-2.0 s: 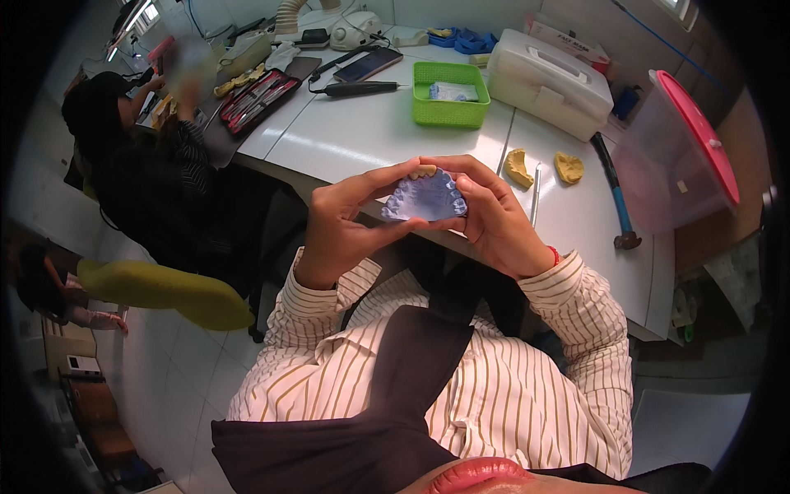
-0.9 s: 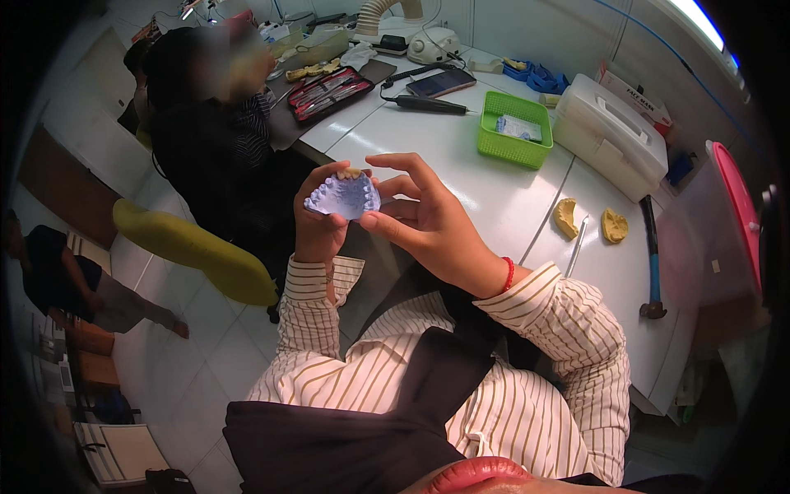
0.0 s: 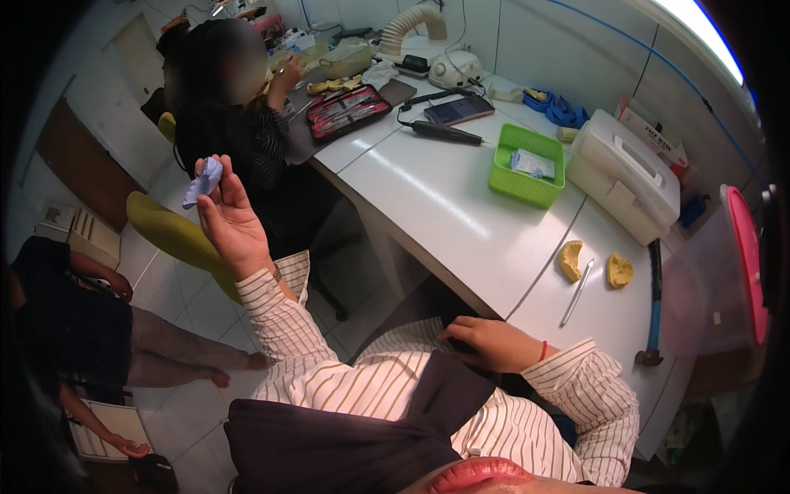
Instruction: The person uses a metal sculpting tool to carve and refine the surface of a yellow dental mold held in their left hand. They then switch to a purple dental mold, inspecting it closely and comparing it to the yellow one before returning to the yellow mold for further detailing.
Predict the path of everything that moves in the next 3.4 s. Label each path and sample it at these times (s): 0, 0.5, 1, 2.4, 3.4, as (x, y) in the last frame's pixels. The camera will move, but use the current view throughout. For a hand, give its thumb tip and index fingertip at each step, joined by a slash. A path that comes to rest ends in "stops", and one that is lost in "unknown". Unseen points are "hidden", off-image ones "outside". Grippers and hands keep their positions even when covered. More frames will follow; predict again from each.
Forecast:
purple upper dental mold with palate: (204, 182) (256, 168) (460, 240) (489, 266) (488, 249)
small tan dental bridge: (290, 166) (252, 150) (465, 214) (500, 228) (497, 227)
left hand: (193, 196)/(199, 163) (250, 184)/(241, 145) (456, 269)/(448, 184) (485, 295)/(484, 206) (487, 266)/(483, 193)
right hand: (455, 357)/(445, 337) (457, 365)/(446, 348) (501, 241)/(502, 216) (512, 227)/(514, 235) (517, 229)/(515, 220)

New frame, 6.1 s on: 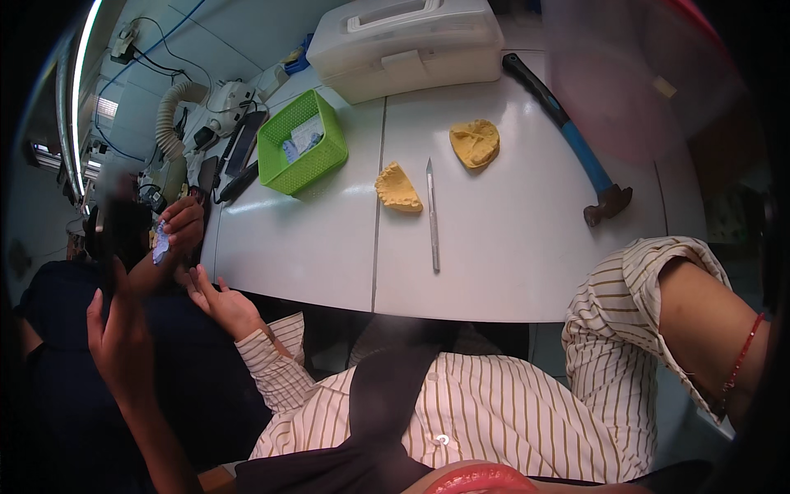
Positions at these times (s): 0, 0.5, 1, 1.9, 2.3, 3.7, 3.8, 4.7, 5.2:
yellow dental mold with teeth: (397, 189) (397, 189) (397, 189) (380, 170) (365, 191) (420, 217) (423, 219) (416, 215) (414, 214)
metal sculpting tool: (433, 217) (433, 217) (433, 217) (465, 181) (484, 170) (537, 231) (541, 231) (530, 201) (529, 199)
left hand: (200, 269)/(185, 270) (340, 258)/(312, 216) (369, 275)/(349, 217) (416, 201)/(408, 143) (397, 243)/(428, 160) (438, 273)/(457, 211) (440, 274)/(457, 213) (422, 261)/(459, 212) (421, 258)/(461, 210)

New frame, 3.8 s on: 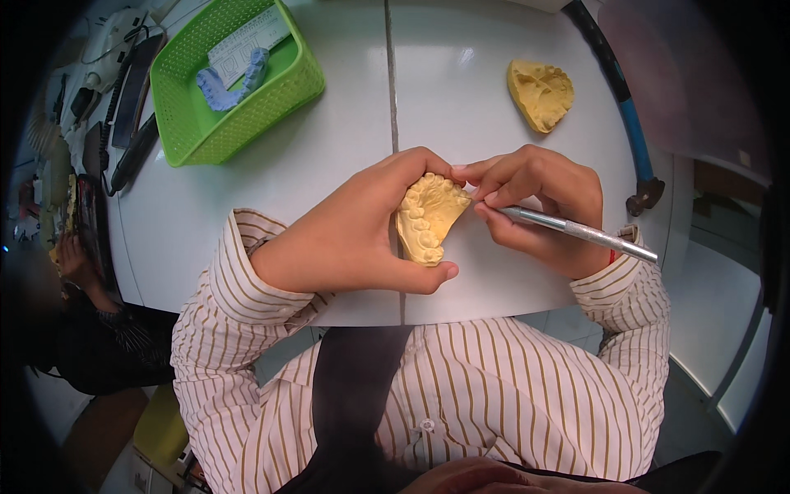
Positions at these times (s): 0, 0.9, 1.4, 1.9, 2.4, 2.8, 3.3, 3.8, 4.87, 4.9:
yellow dental mold with teeth: (431, 215) (425, 211) (426, 211) (426, 214) (426, 215) (427, 214) (426, 214) (426, 214) (420, 190) (419, 189)
metal sculpting tool: (564, 227) (556, 188) (556, 186) (557, 188) (556, 190) (560, 205) (561, 236) (565, 208) (553, 237) (554, 235)
left hand: (443, 278)/(454, 185) (421, 266)/(458, 185) (421, 264)/(462, 183) (427, 270)/(467, 184) (425, 274)/(465, 185) (422, 274)/(460, 190) (422, 272)/(459, 184) (423, 271)/(463, 187) (434, 258)/(460, 184) (437, 259)/(462, 185)
right hand: (482, 210)/(500, 200) (481, 206)/(492, 196) (480, 206)/(494, 197) (483, 204)/(496, 194) (477, 211)/(502, 199) (482, 213)/(494, 204) (483, 214)/(507, 215) (489, 210)/(500, 204) (477, 217)/(486, 218) (483, 203)/(496, 204)

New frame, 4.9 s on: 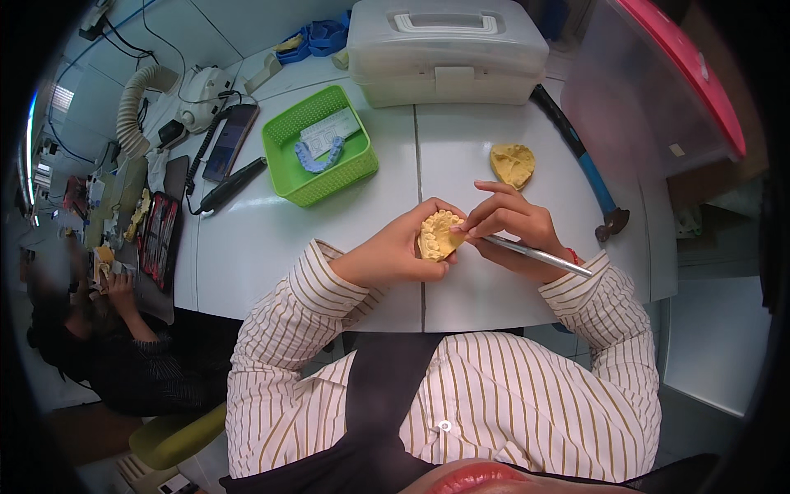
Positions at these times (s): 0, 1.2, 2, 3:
yellow dental mold with teeth: (441, 235) (461, 249) stops
metal sculpting tool: (528, 252) (551, 230) (564, 247) (590, 240)
purple horseshoe-shaped dental mold: (320, 159) (320, 159) (319, 139) (435, 215)
left hand: (448, 270)/(465, 225) (449, 262)/(455, 195) (327, 144)/(312, 136) (451, 249)/(447, 214)
right hand: (477, 233)/(482, 232) (550, 204)/(511, 203) (568, 228)/(520, 223) (531, 248)/(551, 221)

